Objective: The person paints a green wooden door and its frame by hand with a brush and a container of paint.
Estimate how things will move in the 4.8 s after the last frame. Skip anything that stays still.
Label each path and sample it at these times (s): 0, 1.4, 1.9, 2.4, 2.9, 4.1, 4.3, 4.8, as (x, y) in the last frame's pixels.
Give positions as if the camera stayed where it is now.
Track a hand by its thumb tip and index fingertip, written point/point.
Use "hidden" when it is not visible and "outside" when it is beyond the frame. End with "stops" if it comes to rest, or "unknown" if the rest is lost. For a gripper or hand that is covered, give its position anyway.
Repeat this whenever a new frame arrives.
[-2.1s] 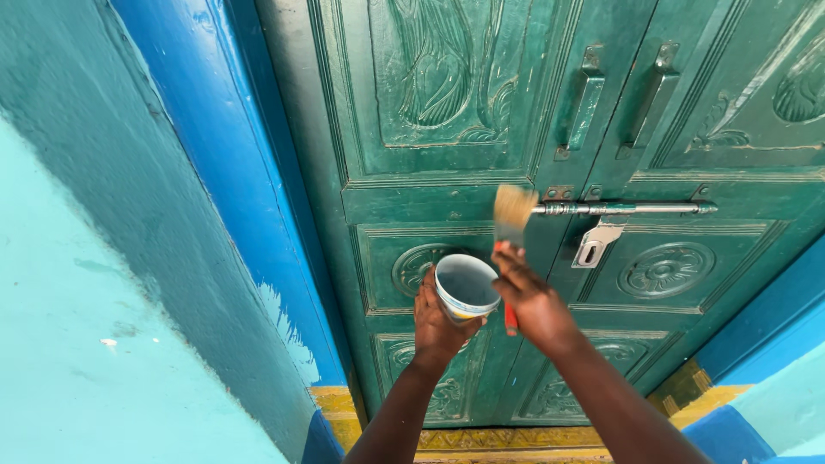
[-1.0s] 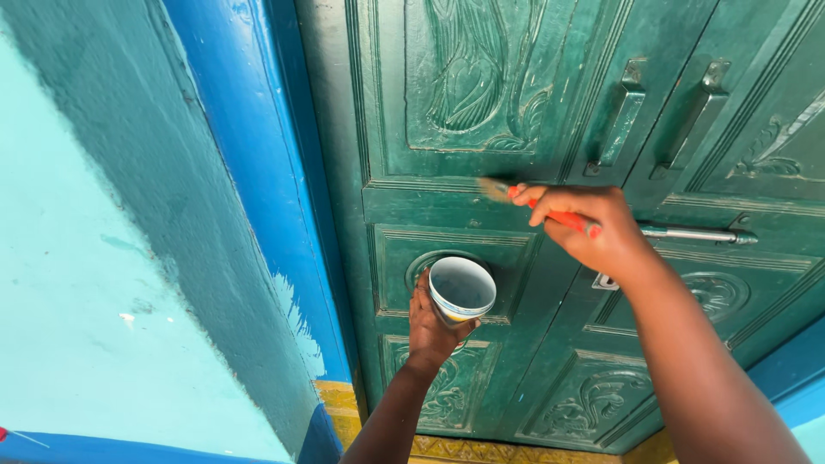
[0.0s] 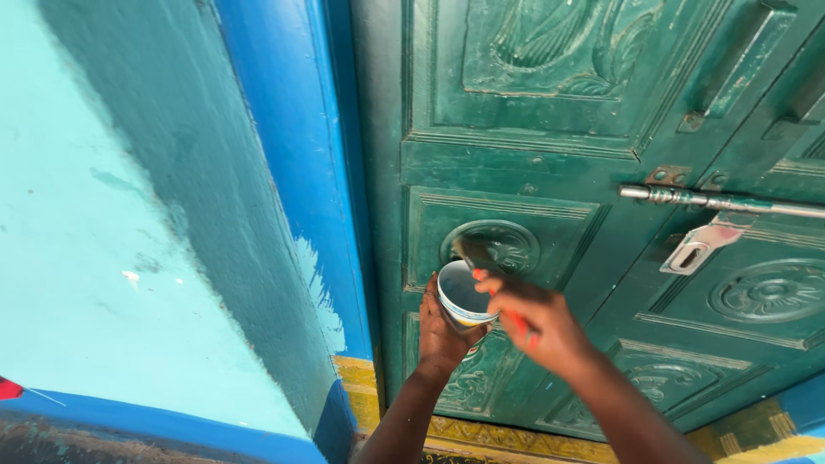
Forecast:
paintbrush with red handle: (490, 282) (485, 265) (517, 296) (528, 321) (486, 259) (530, 278) (518, 277) (554, 280)
white plastic paint container: (467, 296) (467, 286) (503, 289) (520, 300) (514, 299) (541, 340) (538, 359) (550, 354)
left hand: (491, 329)/(434, 273) (484, 318)/(434, 260) (527, 332)/(477, 261) (537, 347)/(524, 293) (498, 260)/(480, 259) (538, 280)/(514, 249) (524, 266)/(502, 248) (562, 287)/(551, 270)
right hand: (501, 307)/(497, 305) (488, 279)/(487, 276) (527, 277)/(527, 259) (543, 299)/(552, 263) (483, 332)/(501, 303) (531, 386)/(536, 364) (534, 399)/(542, 387) (540, 385)/(545, 367)

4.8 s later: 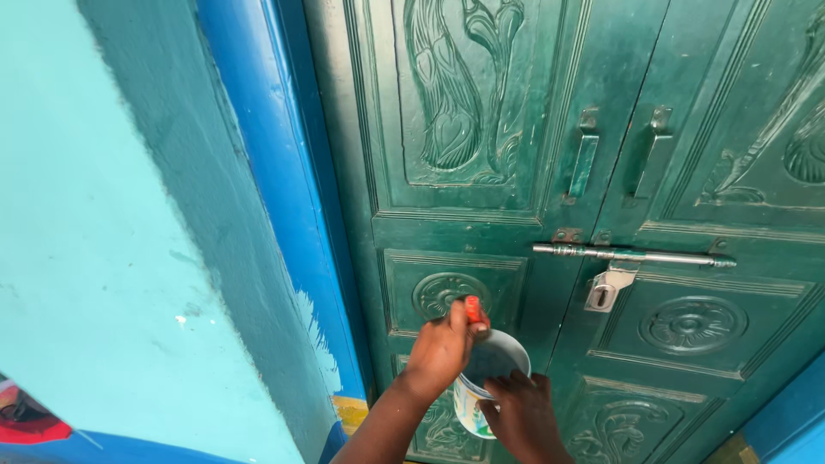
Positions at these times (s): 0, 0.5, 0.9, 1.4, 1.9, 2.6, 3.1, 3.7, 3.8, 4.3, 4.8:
paintbrush with red handle: (473, 318) (471, 319) (457, 309) (456, 324) (412, 265) (390, 249) (383, 283) (388, 248) (389, 245) (407, 253) (413, 256)
white plastic paint container: (490, 382) (484, 366) (476, 368) (464, 374) (463, 389) (449, 368) (444, 383) (446, 379) (446, 374) (448, 378) (505, 269)
left hand: (478, 323)/(471, 310) (481, 331)/(459, 305) (468, 298)/(447, 271) (461, 332)/(448, 309) (418, 262)/(406, 250) (398, 257)/(397, 251) (389, 295)/(387, 284) (393, 253)/(389, 242) (392, 249)/(388, 236) (405, 268)/(415, 256) (412, 272)/(417, 260)
right hand: (482, 407)/(485, 392) (478, 395)/(481, 377) (471, 392)/(476, 380) (459, 400)/(463, 386) (456, 419)/(461, 402) (442, 404)/(448, 390) (441, 420)/(449, 406) (445, 413)/(451, 403) (445, 406)/(451, 397) (444, 409)/(450, 396) (505, 294)/(507, 271)

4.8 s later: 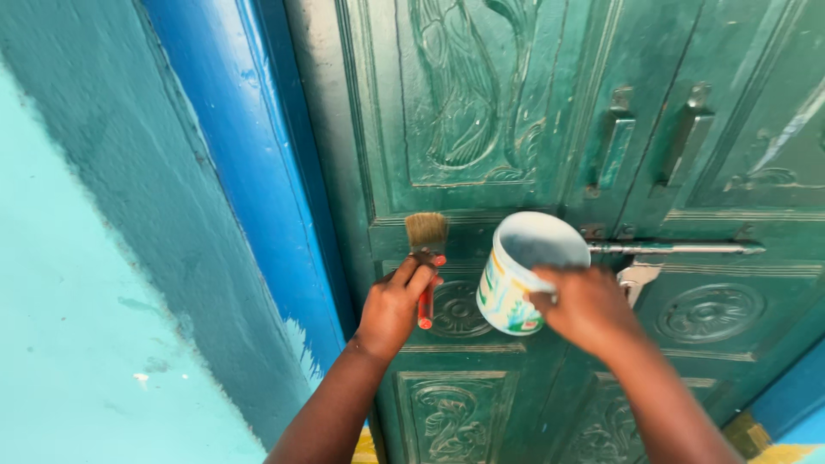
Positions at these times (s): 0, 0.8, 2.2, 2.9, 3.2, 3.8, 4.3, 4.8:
paintbrush with red handle: (427, 266) (444, 277) (418, 230) (469, 279) (468, 198) (483, 283) (519, 284) (556, 271)
white plastic paint container: (530, 271) (531, 262) (524, 260) (533, 289) (533, 287) (541, 305) (550, 330) (591, 315)
left hand: (427, 285)/(433, 270) (455, 287)/(447, 270) (432, 232)/(418, 224) (478, 283)/(474, 273) (481, 210)/(479, 194) (483, 310)/(491, 300) (526, 291)/(529, 276) (555, 286)/(566, 267)
right hand: (533, 299)/(532, 273) (524, 273)/(526, 246) (497, 267)/(561, 228) (507, 301)/(557, 263) (508, 304)/(555, 269) (517, 319)/(563, 283) (533, 326)/(565, 281) (565, 317)/(614, 283)

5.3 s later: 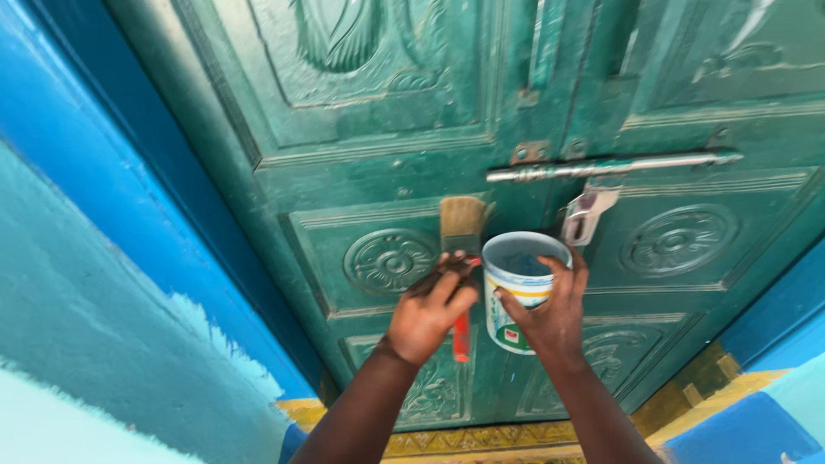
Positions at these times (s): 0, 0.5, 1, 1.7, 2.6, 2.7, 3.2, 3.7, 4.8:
paintbrush with red handle: (460, 268) (449, 246) (423, 263) (395, 310) (242, 251) (250, 256) (316, 276) (331, 317) (280, 285)
white plastic paint container: (523, 289) (493, 307) (483, 300) (449, 342) (429, 301) (429, 297) (424, 284) (421, 287) (417, 301)
left hand: (461, 294)/(468, 287) (447, 256)/(455, 238) (421, 282)/(429, 279) (397, 330)/(405, 309) (244, 248)/(232, 251) (247, 256)/(244, 257) (325, 296)/(327, 291) (338, 346)/(342, 341) (289, 306)/(287, 296)
right hand: (499, 293)/(547, 254) (471, 305)/(513, 261) (458, 307)/(502, 266) (428, 343)/(460, 298) (405, 315)/(442, 273) (406, 308)/(446, 267) (402, 304)/(436, 267) (395, 307)/(430, 272) (395, 324)/(432, 294)

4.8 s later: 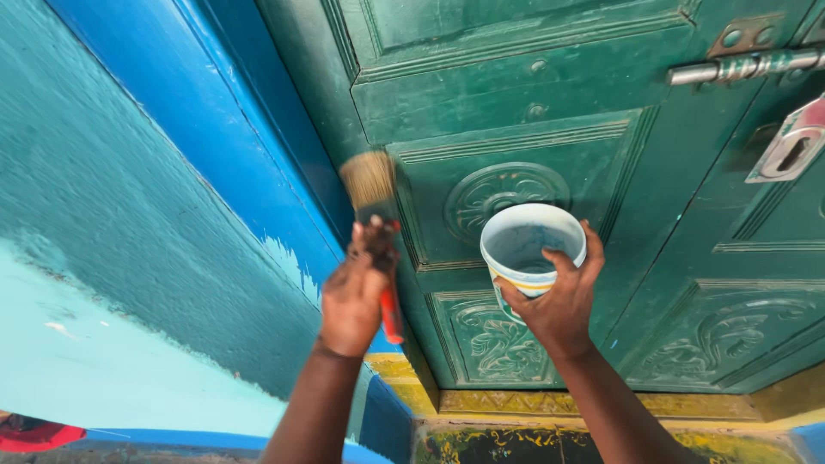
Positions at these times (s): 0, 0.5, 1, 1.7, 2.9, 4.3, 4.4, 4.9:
paintbrush with red handle: (379, 235) (417, 331) (440, 201) (503, 290) (618, 177) (671, 225) (662, 254) (796, 234)
white plastic paint container: (531, 258) (528, 268) (578, 284) (616, 298) (688, 232) (727, 303) (736, 310) (796, 303)
left hand: (389, 259)/(388, 247) (418, 345)/(425, 334) (445, 199)/(443, 185) (510, 314)/(514, 316) (622, 187)/(635, 160) (679, 241)/(651, 220) (685, 279)/(662, 238) outside/(669, 234)
right hand: (502, 283)/(551, 249) (498, 293)/(546, 259) (547, 299)/(607, 257) (581, 306)/(648, 272) (638, 238)/(729, 191) (676, 323)/(787, 249) (674, 336)/(800, 259) (759, 333)/outside

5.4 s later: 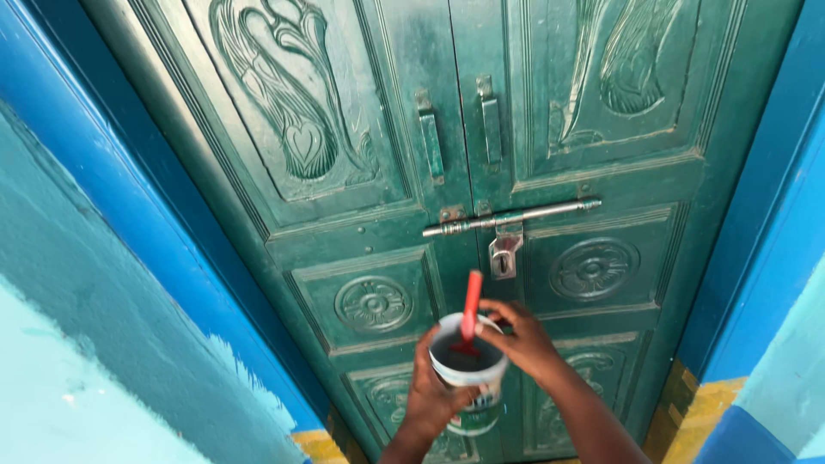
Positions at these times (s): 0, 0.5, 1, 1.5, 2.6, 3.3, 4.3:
paintbrush with red handle: (469, 320) (470, 357) (466, 355) (457, 291) (476, 278) (489, 312) (569, 259)
white plastic paint container: (468, 367) (457, 368) (456, 355) (443, 353) (459, 359) (494, 357) (540, 324)
left hand: (486, 388)/(439, 327) (479, 397)/(427, 340) (478, 387)/(421, 328) (468, 377)/(406, 329) (480, 387)/(426, 335) (525, 376)/(466, 336) (570, 351)/(505, 306)
right hand: (478, 332)/(484, 306) (465, 366)/(466, 350) (457, 358)/(466, 346) (460, 314)/(459, 299) (478, 287)/(475, 279) (495, 345)/(490, 330) (573, 293)/(572, 283)

